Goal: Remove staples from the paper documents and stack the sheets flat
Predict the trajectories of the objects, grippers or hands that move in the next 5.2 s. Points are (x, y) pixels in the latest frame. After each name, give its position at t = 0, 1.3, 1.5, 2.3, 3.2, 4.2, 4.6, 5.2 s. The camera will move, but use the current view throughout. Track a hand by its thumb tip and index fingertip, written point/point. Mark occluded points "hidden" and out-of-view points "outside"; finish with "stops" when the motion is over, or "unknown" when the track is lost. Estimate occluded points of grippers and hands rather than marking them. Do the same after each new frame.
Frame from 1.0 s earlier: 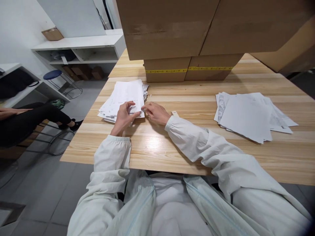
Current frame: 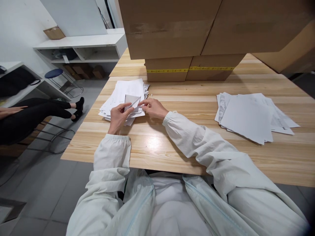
white printed paper set: (131, 97) (175, 118) (195, 131) (206, 137) (205, 154) (207, 161) stops
left hand: (134, 108)/(132, 104) (161, 147)/(141, 124) (171, 141)/(163, 121) (187, 137)/(183, 128) (191, 154)/(191, 147) (192, 152)/(192, 143) (192, 151)/(192, 143) (194, 149)/(191, 142)
right hand: (143, 107)/(138, 106) (188, 111)/(181, 110) (207, 131)/(202, 127) (207, 138)/(203, 135) (202, 138)/(201, 139) (168, 107)/(166, 110) (165, 109)/(164, 112) (166, 108)/(165, 112)

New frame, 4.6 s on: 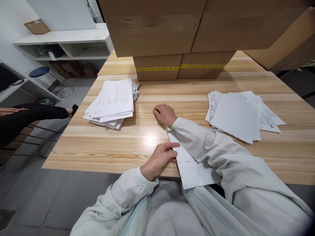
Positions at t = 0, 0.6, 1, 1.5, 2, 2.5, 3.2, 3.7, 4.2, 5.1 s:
white printed paper set: (193, 165) (194, 165) (191, 165) (204, 160) (241, 118) (235, 118) stops
left hand: (180, 155)/(181, 146) (181, 153)/(180, 145) (180, 160)/(179, 152) (181, 170)/(198, 171) (122, 110)/(121, 105) (124, 113)/(120, 106) (119, 109)/(120, 110) (120, 111)/(121, 111) unknown
right hand: (155, 110)/(154, 113) (156, 110)/(155, 113) (169, 108)/(166, 101) (210, 164)/(202, 159) (251, 122)/(258, 123) (172, 137)/(167, 130) (131, 107)/(129, 109) (132, 103)/(129, 105) (124, 106)/(122, 98) (124, 108)/(122, 98)

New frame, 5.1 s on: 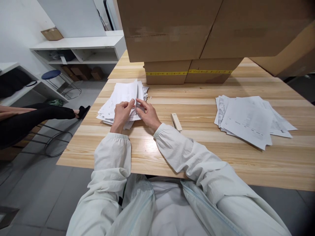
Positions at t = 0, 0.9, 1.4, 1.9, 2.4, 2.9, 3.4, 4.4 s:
left hand: (134, 100)/(133, 108) (134, 102)/(132, 109) (133, 106)/(132, 109) (134, 106)/(132, 109) (133, 110)/(134, 109) (134, 105)/(133, 110) (134, 105)/(133, 110) (135, 109)/(133, 109)
right hand: (136, 109)/(135, 99) (137, 106)/(134, 101) (139, 107)/(137, 102) (142, 110)/(139, 105) (136, 108)/(135, 102) (135, 109)/(134, 104) (137, 108)/(135, 104) (140, 104)/(138, 102)

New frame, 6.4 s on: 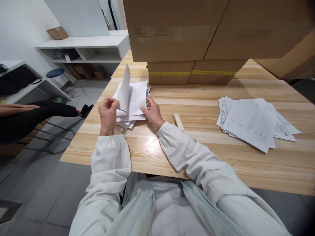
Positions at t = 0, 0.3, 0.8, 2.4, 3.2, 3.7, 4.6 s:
white printed paper set: (124, 92) (118, 99) (169, 130) (207, 154) (211, 165) (209, 158) (205, 167)
left hand: (118, 101)/(117, 103) (125, 116)/(126, 118) (188, 161)/(191, 162) (184, 150)/(180, 140) (186, 154)/(187, 151) (186, 148)/(188, 146) (187, 148)/(185, 144)
right hand: (140, 107)/(141, 98) (142, 95)/(140, 95) (176, 136)/(170, 138) (212, 154)/(202, 152) (214, 147)/(210, 159) (213, 141)/(220, 153) (164, 112)/(164, 118)

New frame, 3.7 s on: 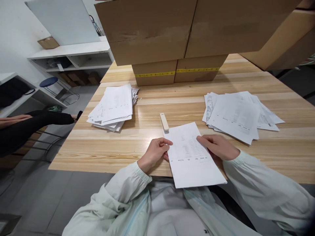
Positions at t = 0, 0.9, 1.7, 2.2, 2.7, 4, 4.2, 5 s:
white printed paper set: (192, 155) (188, 163) (179, 164) (244, 112) (235, 117) stops
white printed paper set: (117, 103) (117, 103) (117, 103) (117, 103) (117, 103) (115, 102) (115, 102) (132, 116)
cream stapler: (164, 122) (163, 123) (158, 123) stops
left hand: (171, 147)/(173, 145) (171, 147)/(170, 143) (161, 159)/(162, 162) (146, 126)/(149, 123) (130, 117)/(124, 108) (124, 114)/(123, 112) (121, 113)/(122, 111) (136, 143)/(144, 138)
right hand: (196, 138)/(204, 149) (150, 113)/(152, 119) (187, 122)/(184, 111) (239, 119)/(237, 120) (236, 115)/(240, 99) (130, 112)/(129, 113) (130, 112)/(127, 111) (143, 98)/(138, 118)

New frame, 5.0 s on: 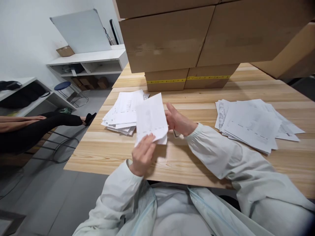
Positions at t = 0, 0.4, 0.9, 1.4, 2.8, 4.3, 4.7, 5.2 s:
white printed paper set: (151, 120) (178, 125) (193, 141) (194, 144) (209, 162) (208, 168) (197, 175) (255, 126)
left hand: (153, 147)/(161, 142) (151, 148)/(136, 131) (164, 139)/(162, 134) (168, 143)/(166, 138) (185, 157)/(186, 150) (184, 154)/(186, 150) (174, 165)/(176, 165) (177, 150)/(183, 146)
right hand: (163, 104)/(154, 122) (185, 134)/(176, 131) (191, 142)/(185, 138) (191, 146)/(187, 141) (203, 141)/(201, 130) (161, 117)/(162, 120) (203, 128)/(196, 122) (250, 132)/(247, 133)

